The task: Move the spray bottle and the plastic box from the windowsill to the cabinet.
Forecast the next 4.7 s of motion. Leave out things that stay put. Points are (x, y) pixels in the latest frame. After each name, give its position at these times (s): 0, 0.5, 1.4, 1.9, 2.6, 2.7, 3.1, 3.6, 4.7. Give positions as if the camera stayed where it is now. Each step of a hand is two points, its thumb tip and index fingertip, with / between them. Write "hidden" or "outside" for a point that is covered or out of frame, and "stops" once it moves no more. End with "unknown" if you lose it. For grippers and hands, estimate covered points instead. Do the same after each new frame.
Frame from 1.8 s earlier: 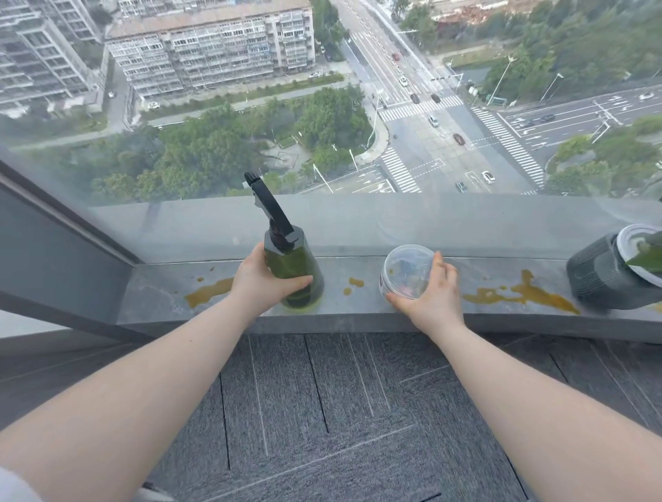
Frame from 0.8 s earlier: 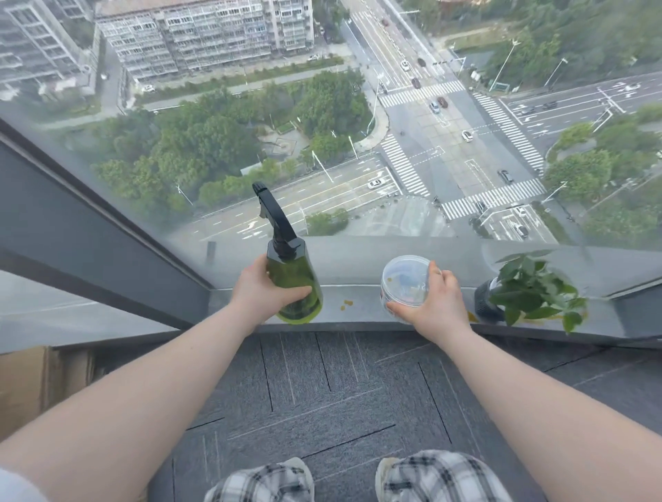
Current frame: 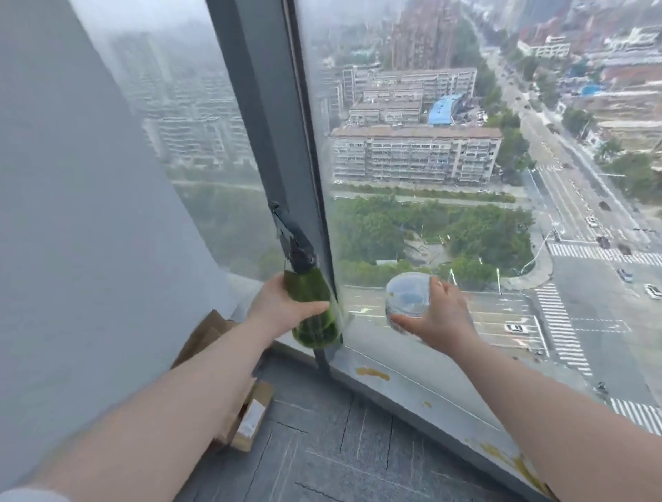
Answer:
green spray bottle with black trigger: (305, 282) outside hidden hidden hidden hidden hidden hidden hidden
round clear plastic box: (410, 299) (57, 453) hidden hidden hidden hidden hidden hidden hidden
left hand: (329, 305)/(309, 286) outside unknown
right hand: (390, 314)/(434, 276) outside/(100, 385) unknown

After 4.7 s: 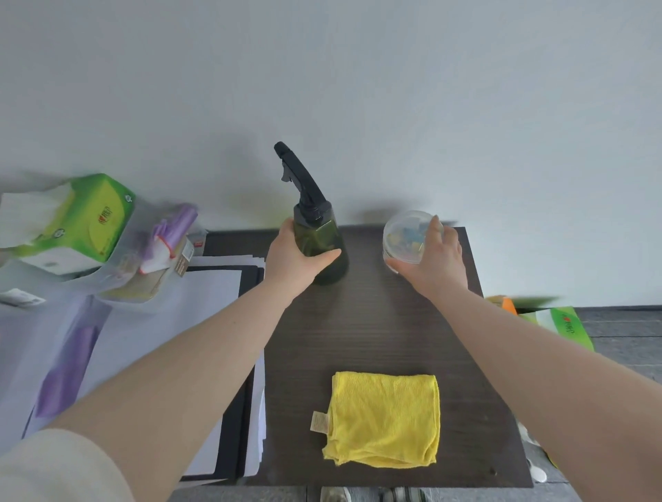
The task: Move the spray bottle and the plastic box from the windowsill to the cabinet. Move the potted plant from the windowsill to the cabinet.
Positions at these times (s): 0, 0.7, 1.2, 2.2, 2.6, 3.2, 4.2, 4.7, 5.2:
left hand: (338, 249)/(308, 221) (318, 280)/(299, 287) (356, 322)/(342, 329) outside unknown
right hand: (386, 257)/(437, 214) (431, 276)/(456, 248) (515, 351)/(514, 334) unknown

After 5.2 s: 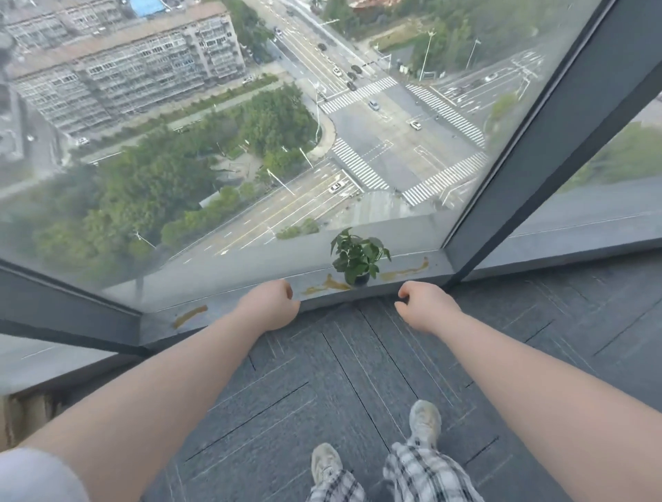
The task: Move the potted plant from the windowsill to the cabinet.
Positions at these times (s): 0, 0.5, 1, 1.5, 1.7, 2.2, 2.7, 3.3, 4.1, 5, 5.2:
leafy plant in dark pot: (358, 261) (358, 261) (358, 261) (358, 258) (357, 259) (353, 262) (336, 227) (220, 66) hidden hidden hidden
left hand: (296, 296)/(289, 294) (335, 294)/(324, 275) (347, 284)/(334, 266) (352, 279)/(347, 281) (354, 279)/(349, 281) (350, 282)/(346, 282) (334, 259)/(330, 258) (233, 179)/(227, 178) unknown
right hand: (398, 297)/(400, 293) (387, 290)/(390, 286) (373, 280)/(379, 268) (360, 281)/(364, 265) (359, 280)/(362, 265) (356, 285)/(359, 273) (344, 264)/(349, 251) (253, 189)/(273, 156) unknown

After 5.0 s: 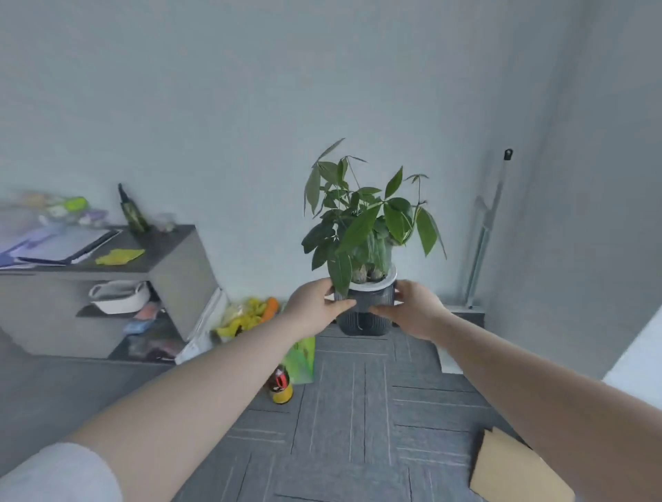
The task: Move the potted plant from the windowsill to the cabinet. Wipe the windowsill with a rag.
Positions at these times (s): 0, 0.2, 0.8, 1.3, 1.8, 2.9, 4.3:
leafy plant in dark pot: (365, 252) (291, 236) (129, 220) (104, 208) (115, 206) (135, 216) (136, 218)
left hand: (356, 299)/(352, 293) (282, 273)/(279, 271) (121, 246)/(119, 248) (97, 229)/(96, 231) (108, 219)/(107, 221) (118, 227)/(115, 229) (115, 247)/(114, 244)
right hand: (367, 307)/(377, 297) (295, 278)/(302, 272) (134, 248)/(142, 245) (108, 231)/(117, 230) (116, 222)/(124, 222) (130, 230)/(141, 228) (139, 248)/(139, 248)

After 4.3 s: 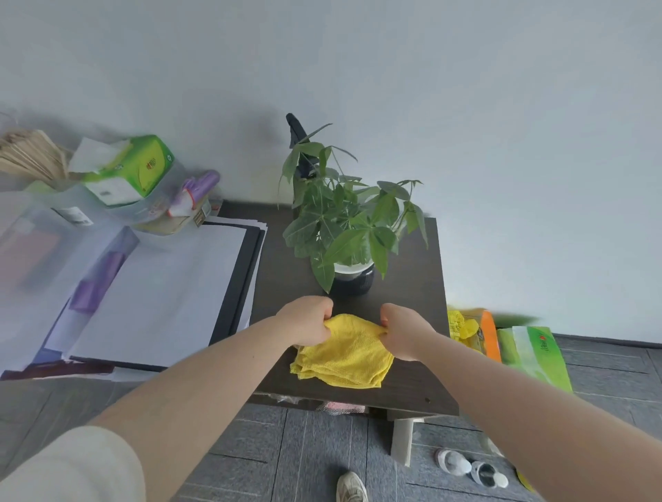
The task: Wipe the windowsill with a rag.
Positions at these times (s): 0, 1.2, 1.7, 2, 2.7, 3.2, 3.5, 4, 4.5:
yellow rag: (346, 353) outside hidden hidden hidden hidden hidden hidden hidden
left hand: (323, 326)/(324, 322) outside unknown

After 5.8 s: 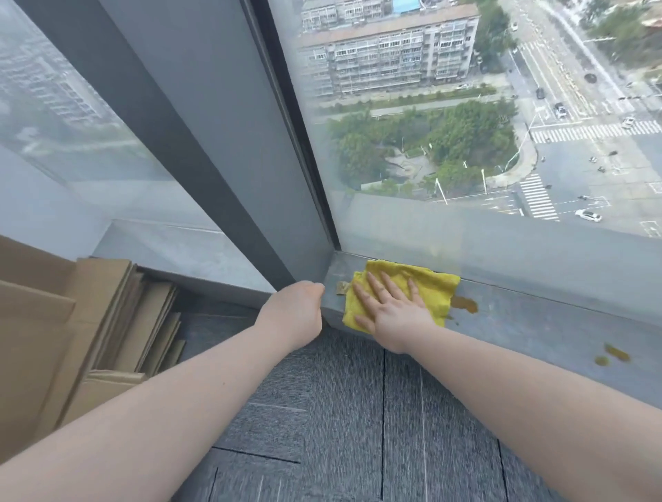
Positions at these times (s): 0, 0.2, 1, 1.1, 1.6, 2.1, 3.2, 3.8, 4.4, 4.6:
yellow rag: (401, 296) (435, 304) (497, 344) (498, 347) (609, 388) (618, 369) outside outside outside outside
left hand: (313, 297)/(316, 300) (351, 319)/(356, 287) (423, 357)/(432, 306) (420, 360)/(430, 308) (410, 358)/(425, 306) (401, 323)/(414, 303) (531, 404)/(548, 313) (512, 396)/(528, 308) outside outside
right hand: (355, 313)/(355, 281) (388, 315)/(390, 280) (437, 355)/(438, 310) (441, 359)/(442, 311) (531, 373)/(541, 322) outside outside outside outside outside

